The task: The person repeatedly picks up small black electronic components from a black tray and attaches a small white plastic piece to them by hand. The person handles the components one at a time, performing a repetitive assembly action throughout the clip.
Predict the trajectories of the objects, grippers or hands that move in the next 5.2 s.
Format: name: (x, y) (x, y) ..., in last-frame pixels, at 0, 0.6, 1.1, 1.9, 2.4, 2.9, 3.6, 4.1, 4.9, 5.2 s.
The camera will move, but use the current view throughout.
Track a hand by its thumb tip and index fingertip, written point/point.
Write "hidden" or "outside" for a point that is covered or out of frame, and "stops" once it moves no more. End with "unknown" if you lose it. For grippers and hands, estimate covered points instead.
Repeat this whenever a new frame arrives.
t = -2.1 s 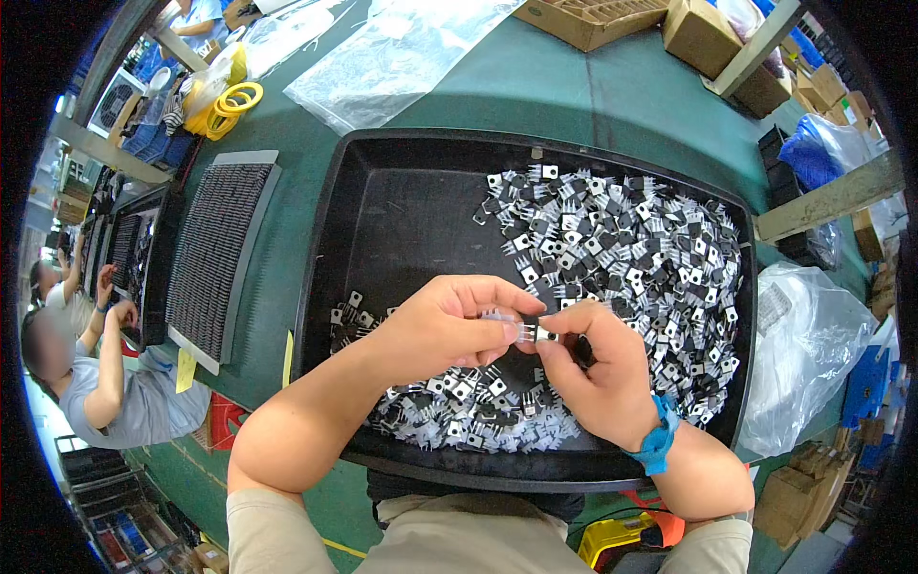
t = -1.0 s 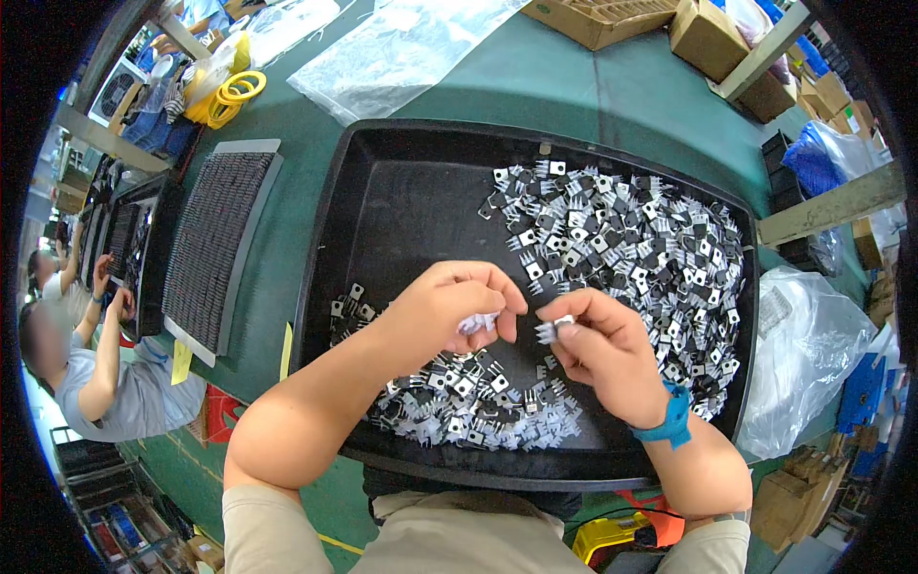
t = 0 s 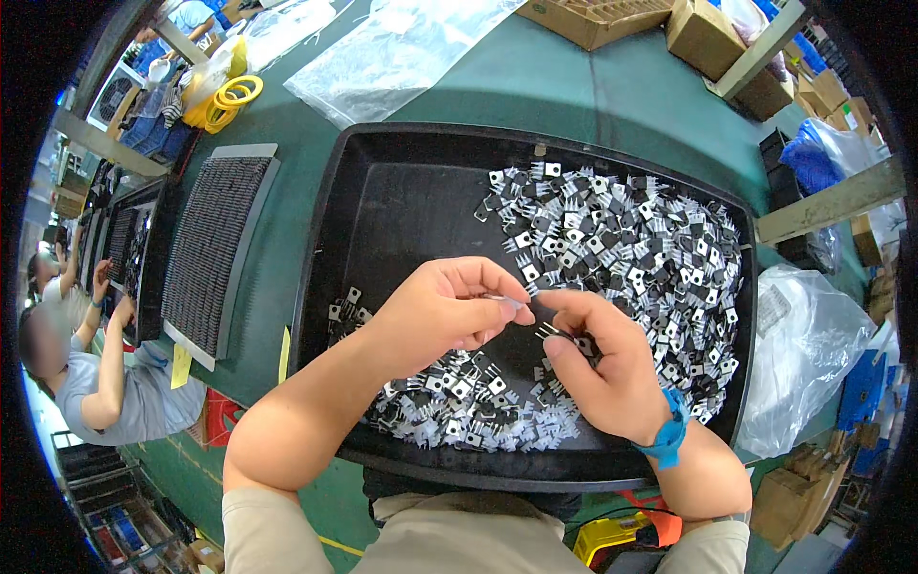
handful of white plastic pieces: hidden (492, 315) (493, 322) hidden hidden (486, 332) (489, 342) hidden hidden hidden
small white plastic piece: (512, 303) (522, 323) (527, 329) hidden hidden hidden hidden hidden hidden hidden
small white plastic piece: hidden hidden hidden hidden (514, 292) (516, 296) (526, 317) (524, 330) hidden hidden
left hand: (512, 310)/(525, 294) (517, 330)/(544, 295) (526, 338)/(548, 313) (521, 314)/(522, 326) (510, 303)/(533, 289) (517, 297)/(518, 304) (520, 313)/(522, 323) (521, 326)/(517, 333) (516, 298)/(525, 287) (513, 300)/(529, 283)
right hand: (552, 342)/(551, 312) (556, 347)/(556, 325) (554, 342)/(553, 324) (543, 345)/(544, 338) (501, 415)/(500, 399) (556, 337)/(558, 312) (552, 338)/(558, 316) (542, 346)/(539, 328) (514, 409)/(516, 397) (516, 395)/(508, 381)

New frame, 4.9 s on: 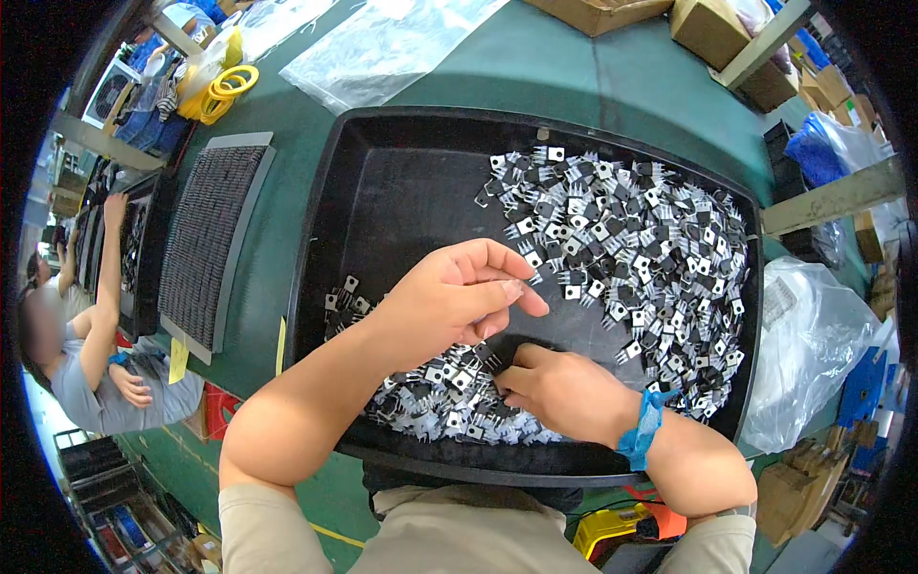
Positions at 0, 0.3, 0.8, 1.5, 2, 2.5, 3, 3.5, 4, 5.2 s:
black three-pin component: hidden hidden (561, 308) (546, 316) (548, 316) (546, 316) (542, 323) hidden hidden hidden
handful of white plastic pieces: hidden hidden hidden hidden hidden hidden hidden (485, 284) (477, 300) hidden
small white plastic piece: hidden (519, 284) (522, 292) (526, 311) (525, 309) (530, 312) (526, 324) hidden hidden hidden
left hand: (520, 287)/(528, 275) (517, 289)/(533, 270) (518, 293)/(522, 290) (521, 310)/(527, 307) (522, 304)/(527, 306) (524, 307)/(530, 309) (525, 327)/(523, 328) (505, 294)/(518, 276) (502, 269)/(524, 272) (517, 302)/(529, 304)
right hand: (516, 402)/(518, 388) (519, 388)/(511, 372) (565, 328)/(566, 306) (563, 332)/(554, 309) (562, 331)/(560, 309) (561, 333)/(557, 311) (553, 329)/(546, 312) (532, 353)/(530, 343) (520, 400)/(518, 391) (572, 326)/(571, 315)

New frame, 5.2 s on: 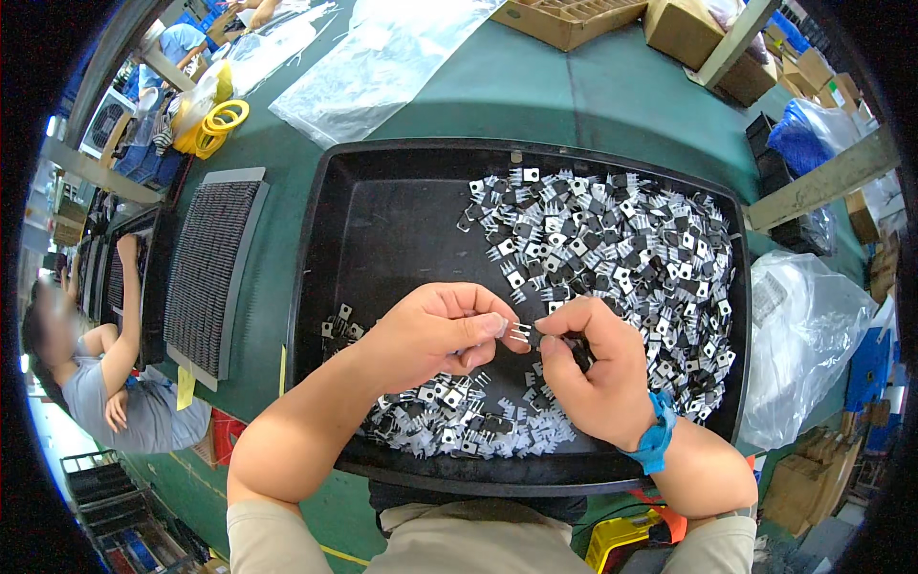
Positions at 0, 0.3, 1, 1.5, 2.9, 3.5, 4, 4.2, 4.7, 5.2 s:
left hand: (497, 322)/(510, 323) (500, 323)/(513, 329) (506, 329)/(512, 337) (509, 346)/(505, 350) (492, 305)/(505, 299) (505, 338)/(512, 329) (505, 348)/(511, 340) stops
right hand: (551, 340)/(548, 330) (544, 345)/(544, 338) (542, 348)/(539, 336) (533, 341)/(535, 334) (504, 447)/(504, 420) (539, 347)/(528, 323) (536, 346)/(527, 323) (534, 348)/(524, 327) stops

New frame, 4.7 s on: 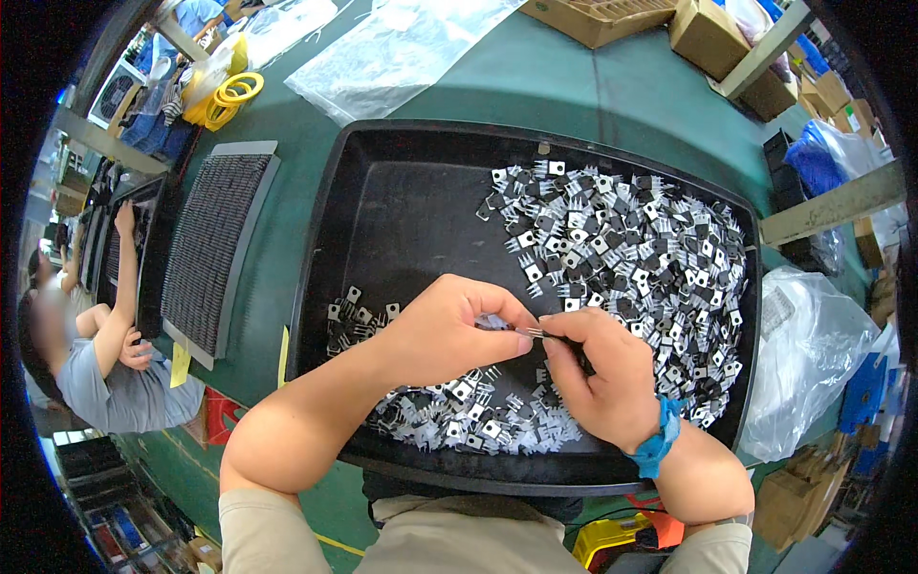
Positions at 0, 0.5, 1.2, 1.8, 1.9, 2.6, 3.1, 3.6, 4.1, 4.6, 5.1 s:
small white plastic piece: hidden hidden hidden hidden hidden hidden (523, 305) (524, 328) (536, 323) (525, 338) hidden
left hand: (523, 345)/(529, 337) (523, 348)/(527, 339) (525, 335)/(521, 338) (523, 344)/(518, 348) (521, 341)/(523, 343) (516, 290)/(529, 286) (518, 309)/(530, 301) (521, 340)/(529, 333) (519, 330)/(521, 327) (523, 340)/(520, 343) (509, 322)/(523, 311)
right hand: (554, 346)/(550, 326) (551, 349)/(545, 328) (551, 342)/(553, 326) (546, 328)/(548, 336) (538, 337)/(546, 342) (528, 421)/(536, 405) (561, 345)/(561, 328) (559, 343)/(550, 320) (561, 334)/(559, 313) (547, 341)/(545, 324) (540, 343)/(538, 336)

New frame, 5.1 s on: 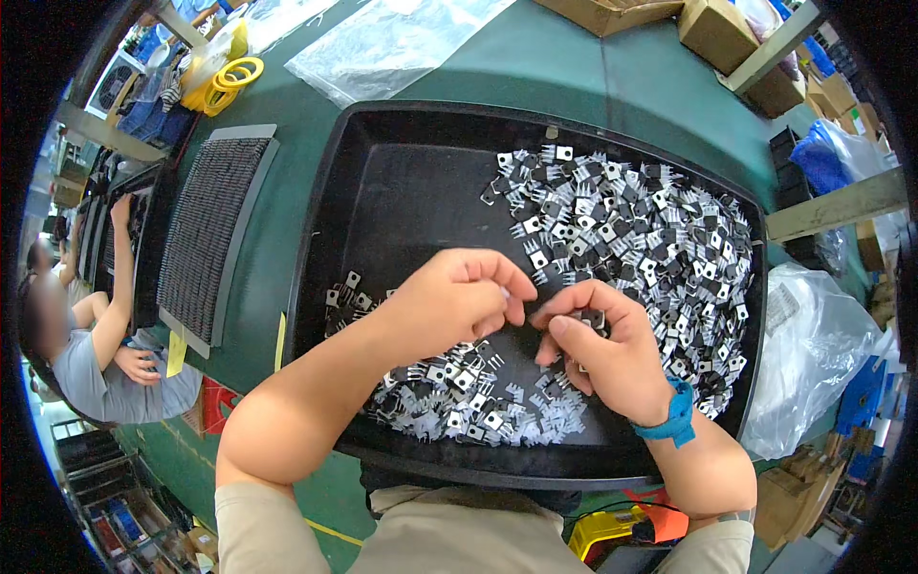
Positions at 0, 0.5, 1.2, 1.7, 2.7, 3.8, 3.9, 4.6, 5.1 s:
black three-pin component: hidden hidden (556, 310) (541, 319) (554, 306) hidden hidden hidden hidden
handful of white plastic pieces: hidden hidden (491, 293) (492, 305) hidden (409, 211) (413, 211) (438, 215) hidden
left hand: (513, 310)/(528, 298) (518, 270)/(533, 263) (533, 318)/(536, 308) (527, 331)/(531, 322) (495, 232)/(495, 258) (421, 187)/(445, 162) (441, 186)/(467, 157) (439, 182)/(456, 160) (468, 192)/(492, 207)
right hand: (545, 332)/(543, 324) (480, 392)/(477, 378) (571, 321)/(570, 301) (556, 333)/(548, 312) (557, 311)/(559, 295) outside outside (509, 493)/(511, 467) (580, 439)/(572, 395)

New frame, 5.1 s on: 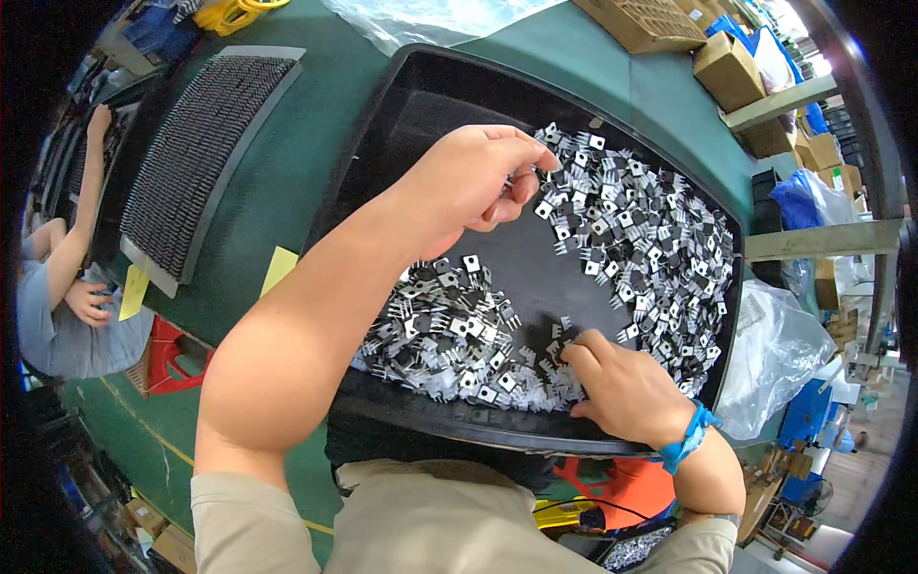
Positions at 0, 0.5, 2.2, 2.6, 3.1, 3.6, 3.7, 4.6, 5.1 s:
black three-pin component: hidden hidden hidden (584, 332) (591, 312) (599, 305) (595, 306) (583, 315) (594, 309)
handful of white plastic pieces: hidden hidden (513, 235) (543, 245) (538, 281) (544, 285) (543, 286) (537, 298) (538, 287)
left hand: (538, 151)/(551, 170) (548, 159)/(554, 179) (554, 216)/(556, 231) (574, 265)/(570, 269) (570, 255)/(572, 278) (566, 312)/(569, 311) (566, 313)/(568, 312) (561, 332)/(560, 327) (562, 324)/(556, 318)
right hand: (581, 407)/(581, 362) (554, 404)/(526, 387) (531, 393)/(525, 368) (579, 346)/(583, 319) (594, 324)/(601, 302) (600, 320)/(609, 297) (599, 321)/(608, 297) (592, 323)/(597, 304) (591, 322)/(593, 301)

